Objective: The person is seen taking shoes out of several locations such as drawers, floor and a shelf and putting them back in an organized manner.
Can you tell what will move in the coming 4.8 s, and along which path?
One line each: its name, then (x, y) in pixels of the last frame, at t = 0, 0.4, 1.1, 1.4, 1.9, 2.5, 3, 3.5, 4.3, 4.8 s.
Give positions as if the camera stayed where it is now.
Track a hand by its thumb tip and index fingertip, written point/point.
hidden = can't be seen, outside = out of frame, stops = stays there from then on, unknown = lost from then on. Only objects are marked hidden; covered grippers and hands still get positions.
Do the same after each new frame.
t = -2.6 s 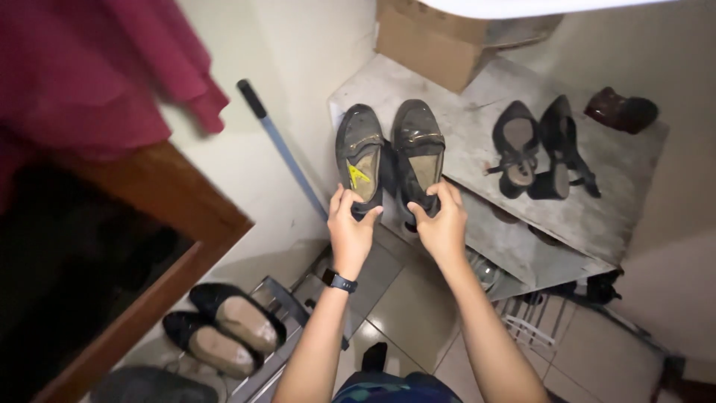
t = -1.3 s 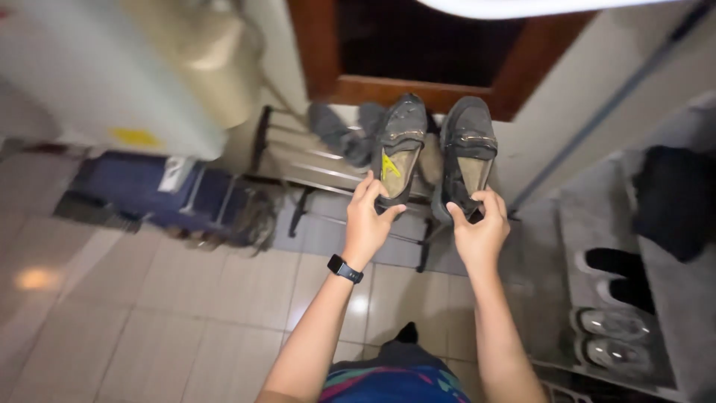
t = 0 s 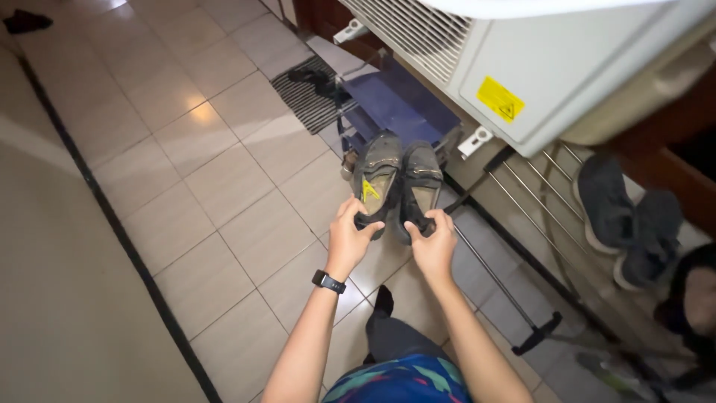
black loafer with yellow sticker: (377, 181) (375, 132) (396, 97) (397, 99) (409, 105) (417, 111) (418, 114) (414, 112) (426, 115) (426, 115)
black loafer without sticker: (421, 188) (419, 146) (429, 127) (431, 133) (436, 135) (441, 134) (440, 135) (437, 132) (445, 137) (445, 137)
left hand: (381, 225)/(360, 214) (379, 161)/(361, 150) (381, 103)/(373, 88) (379, 104)/(371, 90) (389, 107)/(382, 93) (398, 114)/(393, 100) (399, 118)/(393, 106) (394, 118)/(397, 92) (411, 124)/(415, 107) (466, 167)/(478, 145)
right hand: (408, 224)/(427, 216) (406, 170)/(424, 162) (400, 119)/(414, 119) (398, 125)/(412, 127) (400, 126)/(413, 126) (406, 124)/(417, 124) (404, 127)/(415, 126) (400, 119)/(418, 116) (434, 144)/(457, 151) (495, 201)/(521, 214)

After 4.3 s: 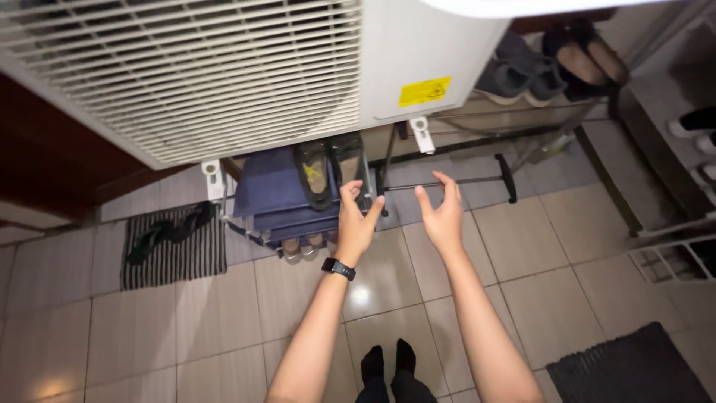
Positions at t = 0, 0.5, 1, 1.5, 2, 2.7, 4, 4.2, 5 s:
left hand: (382, 198)/(360, 183) (477, 180)/(456, 156) (647, 167)/(623, 139) outside outside outside outside outside outside
right hand: (418, 189)/(435, 174) (524, 176)/(545, 163) (710, 176)/outside outside outside outside outside outside outside

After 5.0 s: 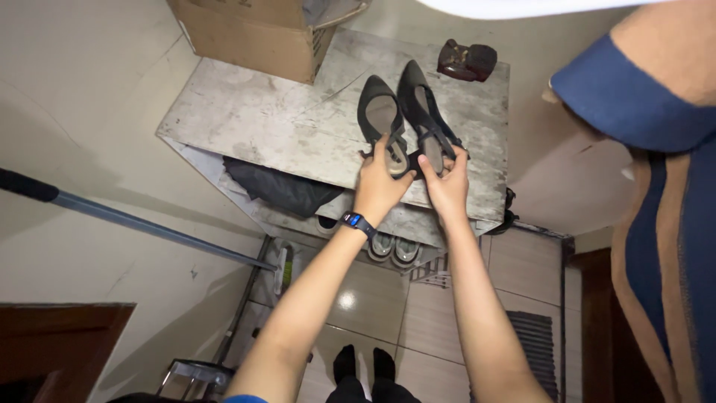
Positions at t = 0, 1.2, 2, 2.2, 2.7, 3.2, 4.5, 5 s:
dark pointed slingback shoe: (381, 121) (345, 125) (297, 190) (283, 214) (208, 316) outside hidden hidden
dark pointed slingback shoe: (424, 115) (427, 116) (391, 159) (372, 174) (284, 257) outside hidden hidden
left hand: (412, 174)/(383, 131) (374, 197)/(350, 172) (346, 251)/(316, 232) (339, 269)/(304, 255) (290, 356)/(241, 355) outside outside unknown
right hand: (422, 158)/(446, 145) (417, 176)/(437, 168) (396, 215)/(413, 205) (380, 224)/(395, 213) (316, 294)/(327, 277) outside outside unknown

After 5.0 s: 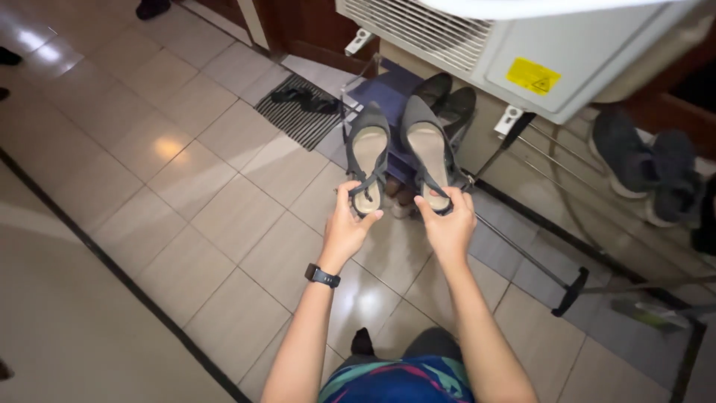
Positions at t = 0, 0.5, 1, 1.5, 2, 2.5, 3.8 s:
dark pointed slingback shoe: (368, 157) (349, 119) (360, 72) (373, 80) (381, 85) (379, 82) (388, 77)
dark pointed slingback shoe: (427, 152) (397, 125) (397, 86) (402, 98) (402, 95) (400, 96) (409, 90)
left hand: (380, 212)/(358, 185) (349, 159)/(332, 134) (352, 100)/(340, 76) (360, 93)/(356, 74) (371, 86)/(369, 74) (368, 82)/(362, 68) (362, 89)/(351, 66)
right hand: (419, 199)/(436, 193) (378, 149)/(394, 144) (374, 90)/(388, 89) (372, 87)/(384, 90) (374, 77)/(383, 78) (374, 79)/(384, 79) (365, 83)/(393, 76)

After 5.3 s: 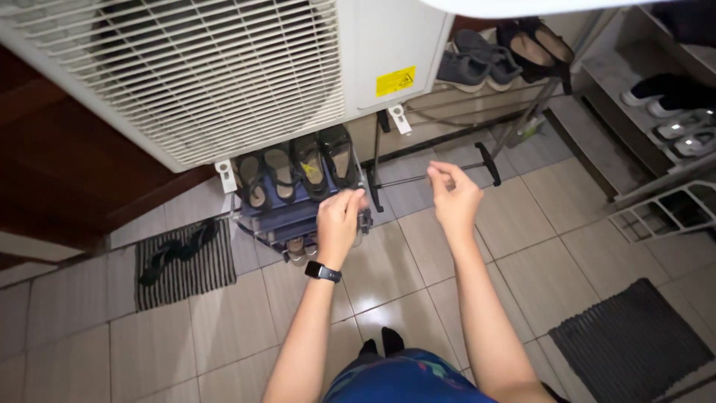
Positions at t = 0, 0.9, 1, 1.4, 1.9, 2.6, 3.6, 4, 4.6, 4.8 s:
gray sneaker with white sole: (489, 59) (489, 59) (489, 59) (489, 59) (489, 59) (495, 64) (514, 65) (473, 163) (418, 225) (423, 228)
left hand: (360, 191)/(361, 200) (501, 178)/(497, 166) (525, 169)/(521, 158) (574, 139)/(570, 129) (539, 102)/(536, 96) (519, 87)/(512, 85) (506, 125)/(497, 121) (454, 206)/(447, 200) (416, 262)/(410, 254) (408, 262)/(401, 257)
right hand: (432, 167)/(437, 160) (549, 148)/(546, 146) (577, 142)/(573, 138) (629, 115)/(624, 112) (585, 78)/(589, 71) (539, 78)/(530, 68) (555, 83)/(560, 77) (503, 184)/(508, 177) (450, 252)/(452, 245) (447, 254)/(449, 246)

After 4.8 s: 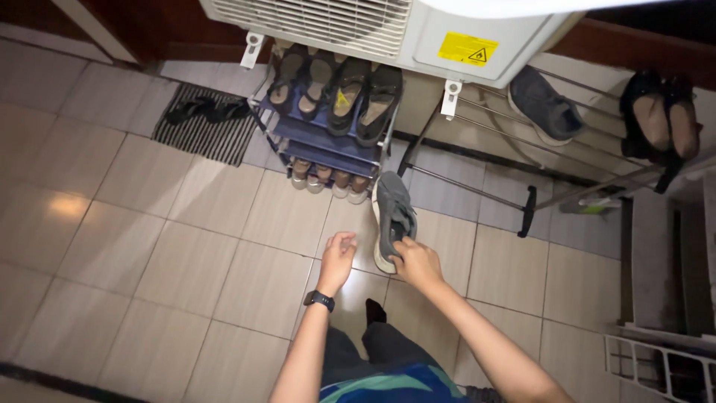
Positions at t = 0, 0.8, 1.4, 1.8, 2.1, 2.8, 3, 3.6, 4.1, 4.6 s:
gray sneaker with white sole: (394, 222) (385, 218) (478, 195) (466, 194) (443, 203) (321, 227) (299, 229) (269, 224) (262, 198) (267, 184)
gray sneaker with white sole: (545, 104) (545, 104) (548, 102) (540, 110) (544, 124) (381, 199) (346, 200) (289, 174) (277, 140) (282, 123)
left hand: (353, 242)/(351, 234) (384, 237)/(375, 225) (479, 209)/(469, 198) (468, 208)/(457, 196) (438, 217)/(428, 204) (305, 247)/(305, 232) (284, 251)/(282, 236) (254, 244)/(253, 230) (246, 216)/(246, 201) (249, 204)/(249, 189)
right hand: (390, 257)/(397, 252) (454, 216)/(456, 203) (566, 139)/(569, 122) (562, 141)/(561, 141) (545, 166)/(545, 164) (376, 240)/(380, 232) (343, 240)/(348, 232) (288, 204)/(290, 200) (271, 173)/(273, 171) (277, 157)/(279, 153)

